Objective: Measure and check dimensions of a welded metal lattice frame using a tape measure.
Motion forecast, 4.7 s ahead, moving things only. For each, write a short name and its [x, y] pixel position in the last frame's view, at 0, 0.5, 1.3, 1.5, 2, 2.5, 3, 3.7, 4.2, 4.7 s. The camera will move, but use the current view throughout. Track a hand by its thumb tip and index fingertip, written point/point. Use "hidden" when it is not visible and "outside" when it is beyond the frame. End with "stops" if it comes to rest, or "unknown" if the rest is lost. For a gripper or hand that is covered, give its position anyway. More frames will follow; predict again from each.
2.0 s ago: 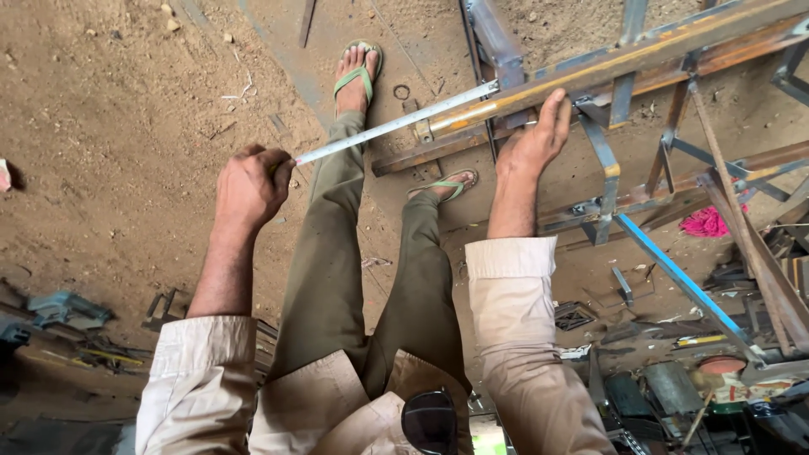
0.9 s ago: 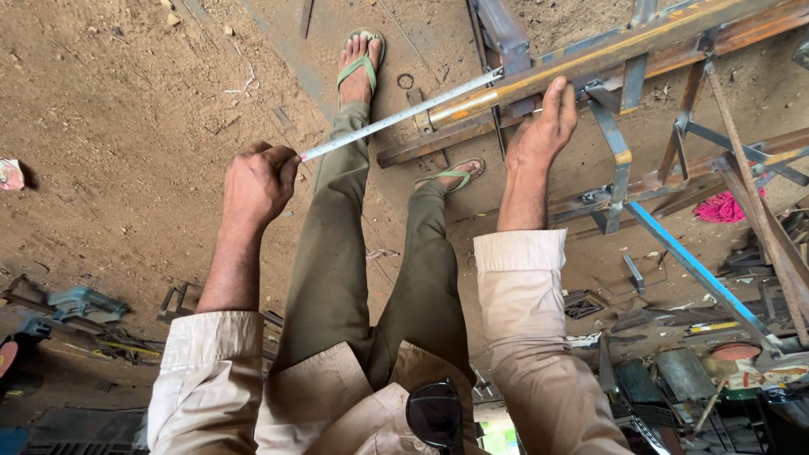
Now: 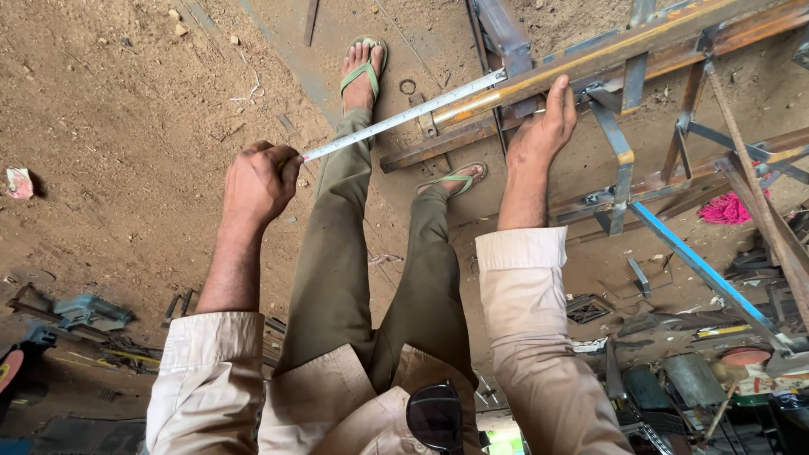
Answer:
yellow tape measure: [300, 159] [299, 159] [440, 236] [489, 242] [588, 317] [618, 398] [601, 377] [596, 370] stops
long rusty square metal bar: [622, 49] [616, 50] [680, 56] stops
small white chalk piece: hidden hidden hidden [513, 226] [590, 290] [610, 367] [598, 351] [595, 347] [588, 341] [587, 338]
left hand: [298, 159]/[295, 158] [297, 159]/[295, 157] [422, 210]/[418, 211] [469, 215]/[465, 221] [431, 55]/[416, 53] outside/[464, 7] [496, 25]/[484, 46] outside/[479, 21] outside/[478, 17] [511, 11]/[486, 29]
right hand: [565, 80]/[559, 67] [567, 82]/[560, 64] [432, 262]/[447, 213] [482, 250]/[499, 220] [561, 307]/[573, 297] [587, 367]/[597, 360] [575, 355]/[583, 347] [572, 351]/[580, 344] [567, 346]/[574, 339] [567, 343]/[574, 335]

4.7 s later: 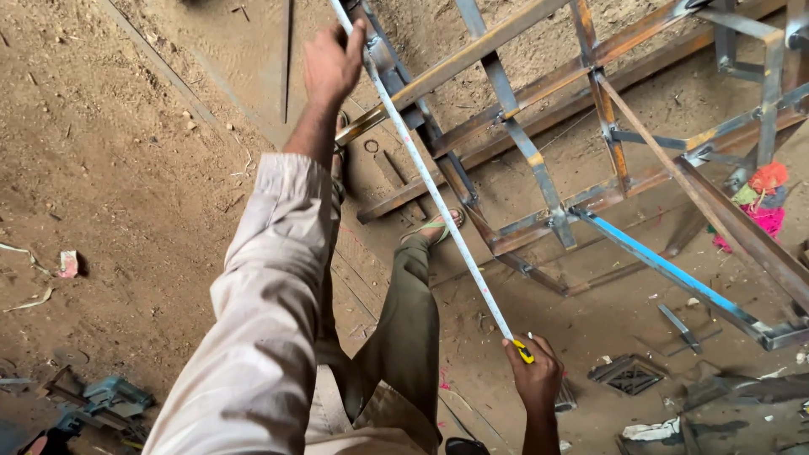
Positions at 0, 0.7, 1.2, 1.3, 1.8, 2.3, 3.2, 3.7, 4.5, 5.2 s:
left hand: [358, 25]/[353, 46] [370, 81]/[375, 84] [402, 116]/[373, 108] [399, 112]/[371, 110] [391, 114]/[371, 116] [397, 113]/[373, 113] [397, 126]/[380, 96] [408, 115]/[375, 117] [372, 60]/[375, 81] [365, 59]/[369, 82]

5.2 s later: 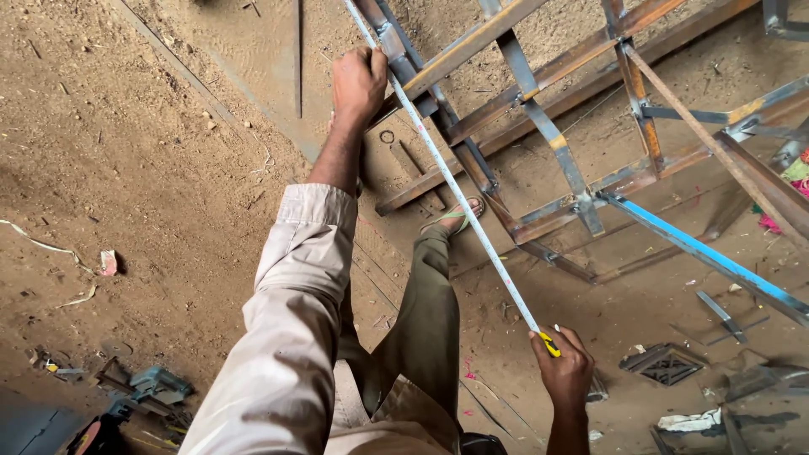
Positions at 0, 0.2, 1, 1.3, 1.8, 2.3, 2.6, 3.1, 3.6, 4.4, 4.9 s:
yellow tape measure: [550, 344] [548, 342] [549, 340] [550, 339] [552, 338] [553, 340] [553, 340] [553, 339] [553, 339] [518, 355] [371, 322]
long rusty square metal bar: [502, 21] [502, 21] [502, 21] [502, 21] [488, 28] stops
small white chalk piece: [557, 327] [555, 326] [557, 325] [559, 324] [560, 323] [560, 323] [561, 323] [561, 323] [561, 324] [525, 336] [391, 286]
left hand: [373, 48]/[378, 72] [373, 49]/[378, 74] [374, 46]/[378, 74] [376, 57]/[377, 77] [406, 104]/[383, 100] [409, 98]/[384, 105] [408, 101]/[385, 104] [410, 99]/[386, 104] [401, 124]/[377, 98] [470, 263]/[473, 267] [369, 288]/[378, 293]
right hand: [534, 335]/[542, 327] [533, 334]/[542, 326] [533, 333]/[542, 325] [535, 332]/[545, 323] [536, 330]/[546, 322] [537, 331]/[547, 322] [537, 332]/[546, 322] [537, 331]/[546, 322] [538, 331]/[547, 322] [498, 345]/[510, 335] [376, 294]/[382, 280]

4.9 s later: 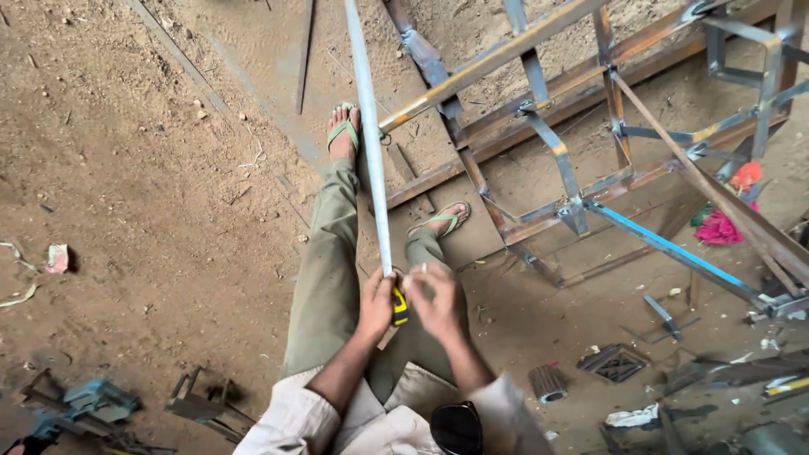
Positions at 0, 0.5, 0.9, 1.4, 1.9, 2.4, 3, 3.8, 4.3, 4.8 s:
yellow tape measure: [398, 305] [286, 303] [256, 313] [271, 334] [256, 330] [256, 248] [249, 190] [257, 182] [261, 184] [251, 188]
small white chalk piece: [423, 268] hidden hidden hidden hidden hidden [360, 209] [444, 236] [449, 233] [469, 256]
left hand: [392, 274]/[399, 279] [306, 284]/[305, 282] [270, 314]/[264, 298] [294, 305]/[303, 314] [294, 310]/[302, 310] [268, 249]/[266, 246] [250, 187]/[242, 193] [259, 177]/[250, 184] [262, 181]/[254, 188] [252, 187]/[244, 189]
right hand: [409, 275]/[414, 262] [384, 120]/[376, 124] [388, 156]/[378, 166] [338, 205]/[342, 202] [412, 134]/[389, 135] [348, 178]/[338, 180] [347, 216]/[345, 220] [435, 238]/[430, 239] [439, 235]/[435, 237] [458, 260]/[453, 260]

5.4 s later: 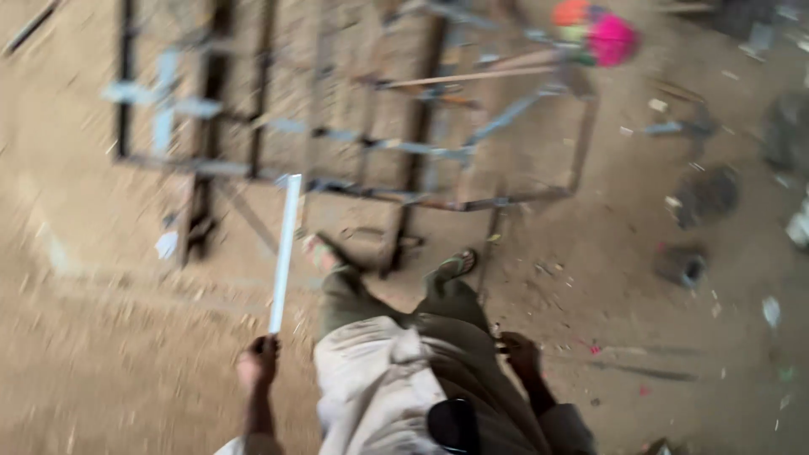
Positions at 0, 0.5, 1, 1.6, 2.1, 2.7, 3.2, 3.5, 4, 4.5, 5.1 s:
yellow tape measure: [269, 344] [460, 253] [625, 163] outside outside outside outside outside outside outside outside
left hand: [274, 333]/[277, 339] [468, 249]/[459, 248] [640, 158]/[627, 160] outside outside outside outside outside outside outside outside
right hand: [507, 338]/[501, 332] [584, 382]/[571, 373] [693, 358]/[682, 348] outside outside outside outside outside outside outside outside

